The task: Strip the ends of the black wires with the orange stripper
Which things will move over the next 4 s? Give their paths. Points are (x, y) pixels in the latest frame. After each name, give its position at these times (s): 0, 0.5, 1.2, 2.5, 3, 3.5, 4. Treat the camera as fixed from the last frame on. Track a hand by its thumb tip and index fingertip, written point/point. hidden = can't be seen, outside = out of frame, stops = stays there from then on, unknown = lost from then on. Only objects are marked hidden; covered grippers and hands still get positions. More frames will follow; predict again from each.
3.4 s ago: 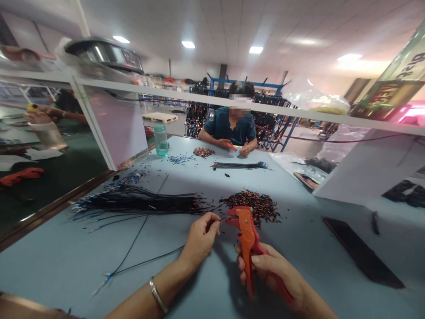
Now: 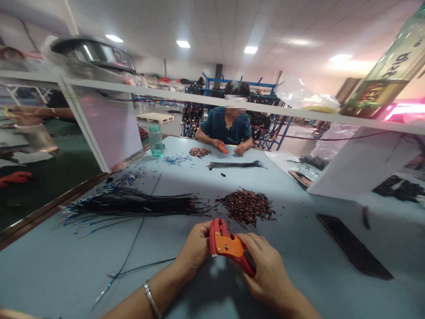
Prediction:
orange and red wire stripper: (234, 248) (237, 246) (238, 246) (266, 227) (261, 228) (228, 247) (255, 233)
black wire with blue tip: (166, 261) (167, 260) (170, 262) (159, 252) (159, 241) (137, 237) (143, 237)
left hand: (230, 240)/(225, 242) (235, 242)/(234, 244) (233, 247)/(229, 251) (213, 222)/(215, 225) (209, 216)/(212, 220) (187, 202)/(190, 202) (192, 207)/(194, 207)
right hand: (239, 258)/(233, 240) (239, 255)/(235, 238) (242, 254)/(236, 239) (259, 232)/(252, 225) (255, 242)/(248, 231) (244, 254)/(228, 237) (271, 243)/(254, 224)

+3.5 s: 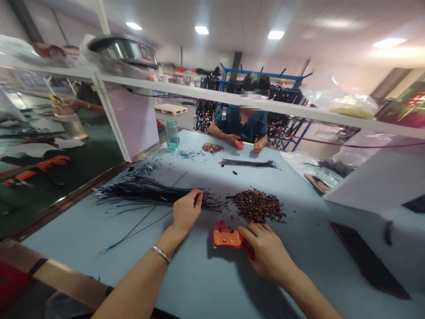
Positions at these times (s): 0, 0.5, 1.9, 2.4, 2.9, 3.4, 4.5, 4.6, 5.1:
orange and red wire stripper: (236, 240) (263, 231) (278, 253) (280, 253) (282, 248) (284, 250) (257, 245) stops
black wire with blue tip: (156, 222) (160, 222) (159, 221) (159, 221) (160, 224) (161, 223) (178, 230) (179, 229) (185, 231)
left hand: (200, 195)/(202, 195) (204, 200)/(206, 200) (206, 205)/(204, 196) (205, 200)/(206, 201) (206, 199)/(207, 200) (205, 200)/(206, 200) (222, 214)/(223, 218) (222, 215)/(223, 219) (226, 220)/(229, 225)
right hand: (251, 249)/(237, 231) (279, 242)/(263, 222) (270, 274)/(264, 251) (269, 271)/(265, 247) (268, 262)/(266, 242) (271, 259)/(268, 238) (261, 260)/(245, 250) (262, 260)/(245, 249) (261, 264)/(244, 252)

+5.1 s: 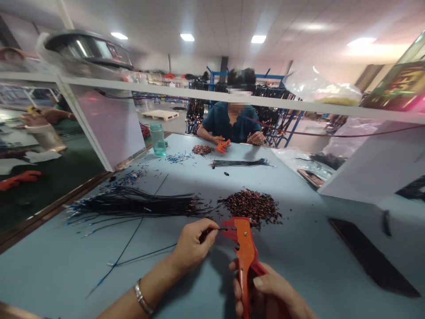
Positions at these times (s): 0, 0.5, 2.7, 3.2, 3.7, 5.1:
orange and red wire stripper: (247, 258) (248, 260) hidden hidden (251, 263) (241, 265)
black wire with blue tip: (168, 247) (167, 247) (170, 250) (170, 251) (170, 252) (170, 262)
left hand: (216, 230)/(220, 235) (214, 231)/(219, 234) (217, 238)/(223, 244) (217, 237)/(223, 244) (218, 236)/(222, 244) (229, 242)/(224, 247)

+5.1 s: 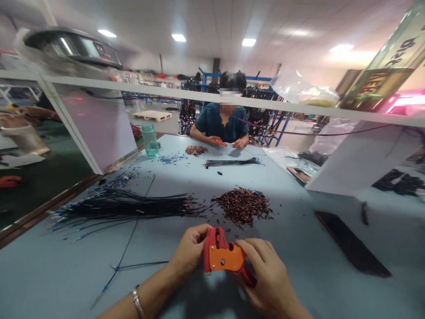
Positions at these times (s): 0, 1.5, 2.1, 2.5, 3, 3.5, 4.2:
orange and red wire stripper: (234, 261) (234, 255) (235, 256) (239, 244) (246, 249) (243, 254) (243, 256)
black wire with blue tip: (164, 262) (167, 266) (169, 265) (168, 265) (165, 253) stops
left hand: (223, 239)/(218, 244) (235, 251)/(233, 255) (235, 255)/(235, 254) (228, 239)/(228, 246) (213, 227)/(215, 232) (214, 231)/(215, 239) (216, 233)/(216, 240)
right hand: (243, 263)/(236, 244) (244, 260)/(234, 246) (246, 262)/(235, 253) (245, 261)/(238, 251) (250, 272)/(236, 261) (248, 279)/(234, 268) (247, 282)/(234, 272)

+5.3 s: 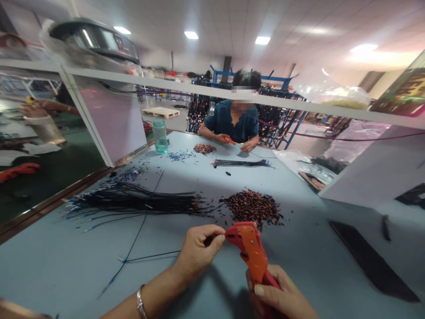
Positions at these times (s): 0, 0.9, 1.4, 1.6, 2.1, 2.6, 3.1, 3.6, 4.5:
orange and red wire stripper: (258, 263) (265, 251) (242, 268) (244, 264) (244, 262) (243, 263) (244, 260) (264, 244) (275, 245)
black wire with blue tip: (174, 253) (171, 254) (176, 259) (178, 259) (179, 260) (179, 261) (180, 262) (167, 250) (154, 248)
left hand: (225, 235)/(229, 242) (222, 228)/(221, 234) (236, 250)/(233, 251) (241, 252)/(235, 255) (243, 256)/(241, 258) (245, 257)/(244, 260) (234, 257)/(242, 261) (221, 230)/(221, 237) (206, 219)/(207, 225)
right hand: (256, 287)/(255, 293) (262, 271)/(255, 268) (250, 279)/(243, 252) (251, 278)/(244, 251) (252, 275)/(242, 249) (252, 273)/(244, 257) (254, 276)/(245, 268) (257, 263)/(254, 258) (271, 253)/(259, 243)

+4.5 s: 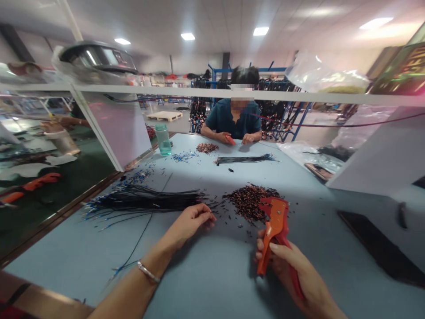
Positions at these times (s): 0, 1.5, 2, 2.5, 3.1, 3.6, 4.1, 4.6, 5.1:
orange and red wire stripper: (276, 235) (277, 279) (265, 246) (229, 228) (239, 210) (250, 205) (260, 207) (245, 205) (267, 221)
left hand: (209, 214)/(211, 220) (210, 218)/(212, 221) (208, 215)/(211, 218) (202, 209)/(204, 210) (204, 211)/(208, 213) stops
right hand: (271, 241)/(261, 234) (291, 309)/(279, 268) (275, 264)/(269, 236) (245, 239)/(229, 221) (251, 215)/(237, 203) (262, 210)/(249, 198) (276, 205)/(260, 201) (261, 206)/(244, 197) (283, 212)/(266, 212)

